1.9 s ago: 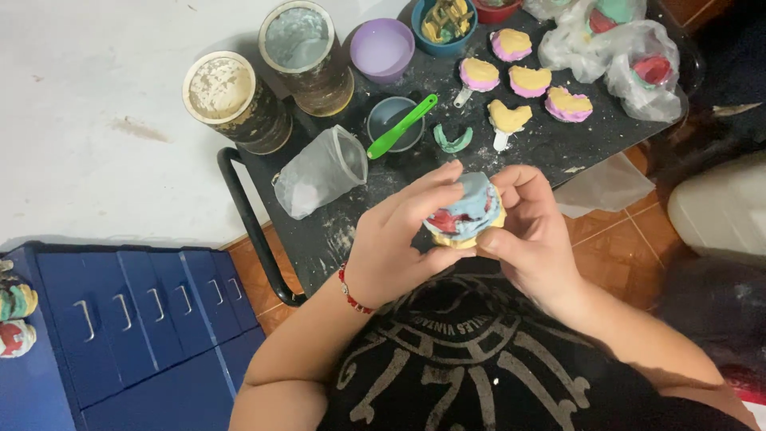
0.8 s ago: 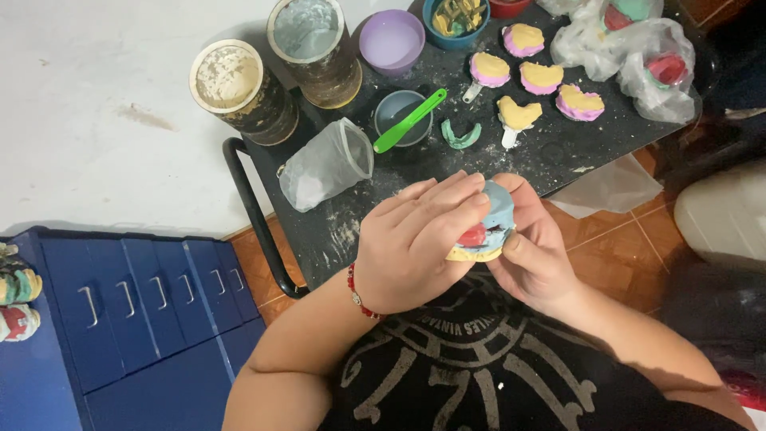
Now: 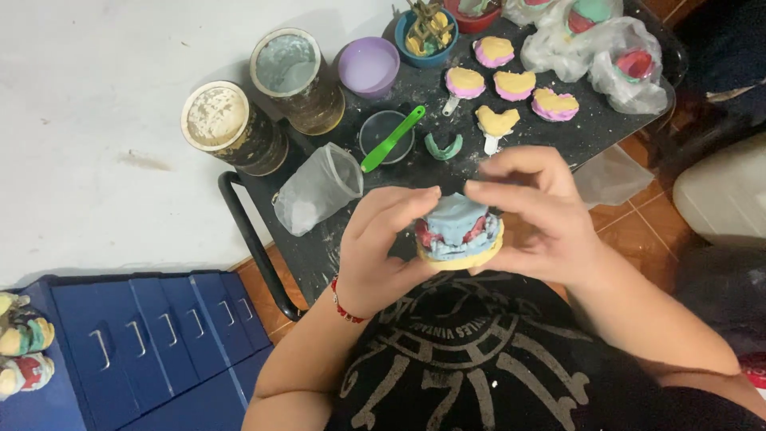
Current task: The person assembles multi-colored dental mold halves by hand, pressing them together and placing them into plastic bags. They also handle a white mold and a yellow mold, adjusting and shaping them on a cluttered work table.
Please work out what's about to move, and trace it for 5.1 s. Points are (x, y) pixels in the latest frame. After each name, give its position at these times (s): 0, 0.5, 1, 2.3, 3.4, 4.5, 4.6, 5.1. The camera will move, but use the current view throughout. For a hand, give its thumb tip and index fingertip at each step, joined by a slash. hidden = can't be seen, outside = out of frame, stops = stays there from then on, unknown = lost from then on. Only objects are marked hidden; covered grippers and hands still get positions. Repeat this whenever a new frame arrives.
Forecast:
blue, red and yellow dental model: (460, 232) (463, 248) (466, 237) (452, 233) (472, 226) (363, 227) (365, 226) (356, 263)
clear plastic bag: (318, 188) (318, 188) (318, 188) (318, 188) (318, 188) (285, 219) (275, 220) (301, 156)
left hand: (449, 253)/(435, 203) (459, 258)/(436, 224) (459, 247)/(441, 211) (435, 230)/(431, 207) (436, 252)/(387, 207) (285, 243)/(263, 223) (272, 246)/(253, 224) (292, 194)/(275, 162)
right hand: (474, 268)/(472, 189) (480, 275)/(460, 213) (485, 260)/(460, 201) (455, 251)/(441, 208) (471, 251)/(487, 197) (374, 244)/(349, 214) (376, 242)/(352, 213) (367, 263)/(344, 249)

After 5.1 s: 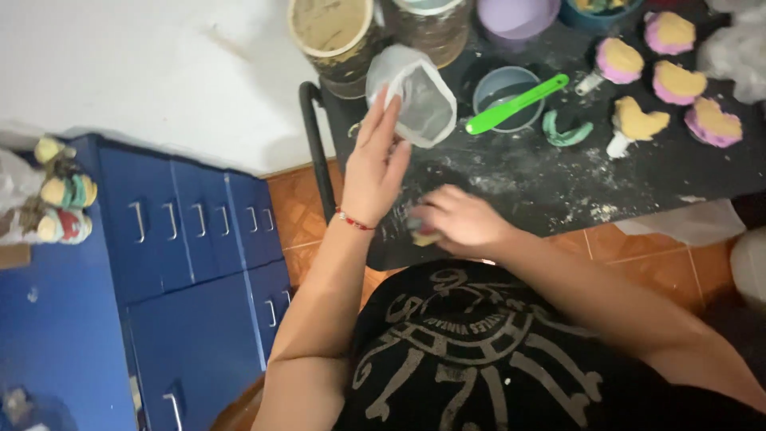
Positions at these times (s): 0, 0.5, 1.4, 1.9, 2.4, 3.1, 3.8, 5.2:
blue, red and yellow dental model: (423, 227) (410, 200) (388, 151) stops
clear plastic bag: (413, 96) (388, 99) (429, 124) (421, 128) stops
yellow plaster dental cast: (639, 120) (639, 120) (646, 119) (665, 168) (643, 153) (616, 164) (592, 164) (614, 170)
white dental impression tray: (620, 142) (620, 142) (632, 141) (662, 197) (649, 168) (620, 175) (602, 172) (603, 179)
left hand: (401, 141)/(395, 97) (368, 157)/(363, 107) (469, 191)/(461, 179) (647, 203)/(637, 127) (656, 186)/(619, 133) (623, 199)/(612, 151) (595, 192)/(577, 157) (608, 220)/(598, 144)
right hand: (435, 232)/(417, 210) (363, 152)/(360, 145) (612, 148)/(644, 112) (645, 186)/(649, 154) (651, 200)/(648, 165) (637, 197)/(628, 172) (639, 177)/(612, 178) (579, 198)/(597, 167)

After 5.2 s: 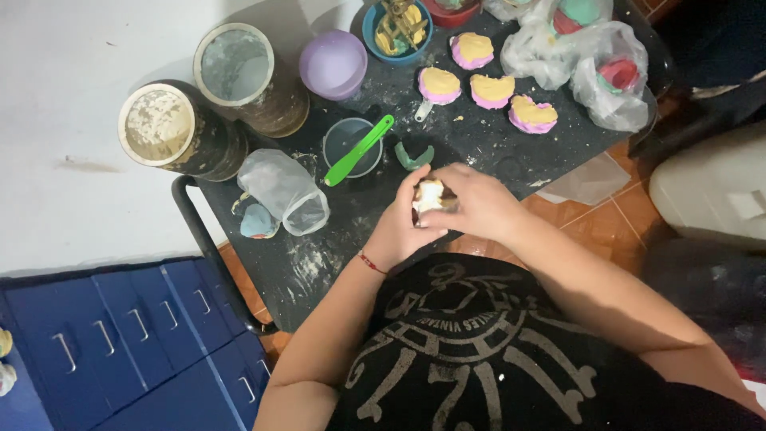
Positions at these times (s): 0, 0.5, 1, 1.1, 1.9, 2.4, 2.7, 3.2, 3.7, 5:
left hand: (449, 231)/(424, 166) (457, 233)/(438, 173) (446, 221)/(433, 177) (446, 220)/(431, 177) (441, 229)/(436, 177) (437, 225)/(423, 179) (440, 228)/(426, 180) (440, 215)/(416, 172) (445, 219)/(426, 174) (444, 220)/(428, 179)
right hand: (419, 220)/(432, 185) (428, 213)/(438, 204) (426, 201)/(426, 193) (430, 196)/(426, 194) (426, 209)/(438, 208) (424, 196)/(434, 196) (439, 189)/(433, 197) (439, 190)/(441, 192) (461, 188)/(450, 187) (451, 196)/(455, 199)

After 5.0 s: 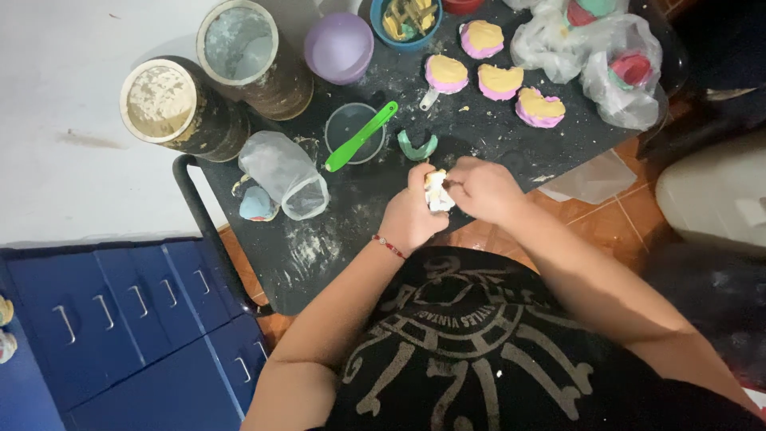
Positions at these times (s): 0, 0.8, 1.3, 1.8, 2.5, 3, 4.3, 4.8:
yellow plaster dental cast: (436, 188) (430, 189) (395, 194) (403, 195) (381, 191) (390, 197) (446, 169) (430, 180)
white dental impression tray: (438, 194) (432, 193) (394, 199) (402, 201) (383, 201) (390, 206) (457, 179) (444, 185)
left hand: (444, 213)/(430, 172) (444, 213)/(420, 168) (413, 214)/(383, 181) (415, 216)/(387, 183) (381, 208)/(363, 184) (387, 213)/(371, 185) (444, 190)/(431, 156) (458, 202)/(428, 153)
right hand: (452, 190)/(456, 193) (488, 160)/(489, 177) (588, 216)/(588, 216) (655, 187)/(652, 193) (456, 212)/(442, 204) (485, 202)/(485, 205) (468, 194)/(454, 167) (451, 207)/(441, 167)

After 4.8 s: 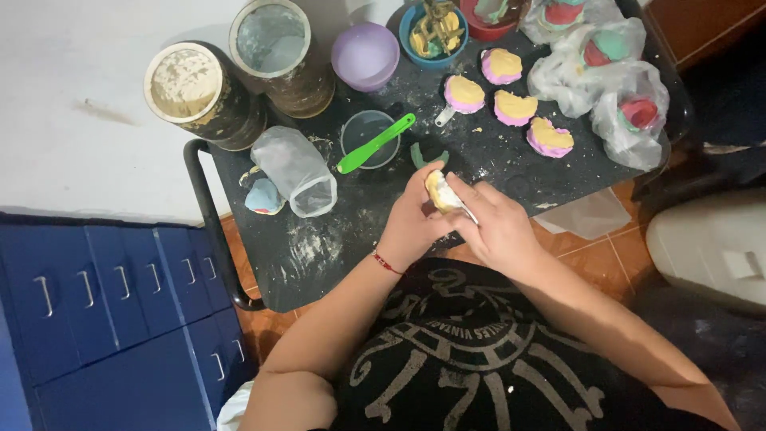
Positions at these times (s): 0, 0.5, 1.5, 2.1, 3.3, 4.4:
yellow plaster dental cast: (437, 192) (443, 211) (437, 219) (434, 207) (456, 206) (449, 214)
white dental impression tray: (450, 198) (455, 212) (449, 216) (489, 173) (500, 175) (500, 175)
left hand: (461, 216)/(436, 166) (460, 234)/(449, 190) (456, 225)/(436, 203) (448, 233)/(434, 173) (460, 227)/(436, 159) (468, 246)/(457, 183)
right hand: (455, 219)/(450, 179) (466, 222)/(454, 203) (459, 209)/(442, 209) (503, 158)/(500, 164) (506, 181)/(484, 189) (487, 210)/(495, 245)

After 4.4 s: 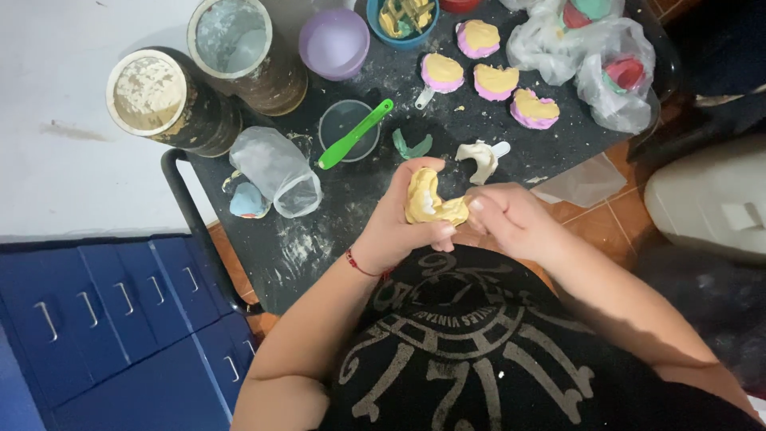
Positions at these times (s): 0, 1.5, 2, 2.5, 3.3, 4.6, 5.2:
yellow plaster dental cast: (432, 201) (437, 217) (423, 210) (419, 197) (401, 193) (425, 193) (434, 194)
small yellow plaster fragment: hidden hidden (461, 269) (468, 227) (448, 190) (454, 205) (568, 250)
left hand: (454, 233)/(438, 167) (444, 250)/(470, 184) (428, 244)/(458, 180) (428, 232)/(445, 161) (416, 219)/(410, 175) (451, 210)/(433, 219) (454, 217)/(461, 197)
right hand: (471, 193)/(483, 228) (448, 219)/(444, 229) (453, 243)/(456, 272) (466, 207)/(474, 241) (447, 171)/(456, 193) (459, 184)/(458, 219) (567, 230)/(563, 237)

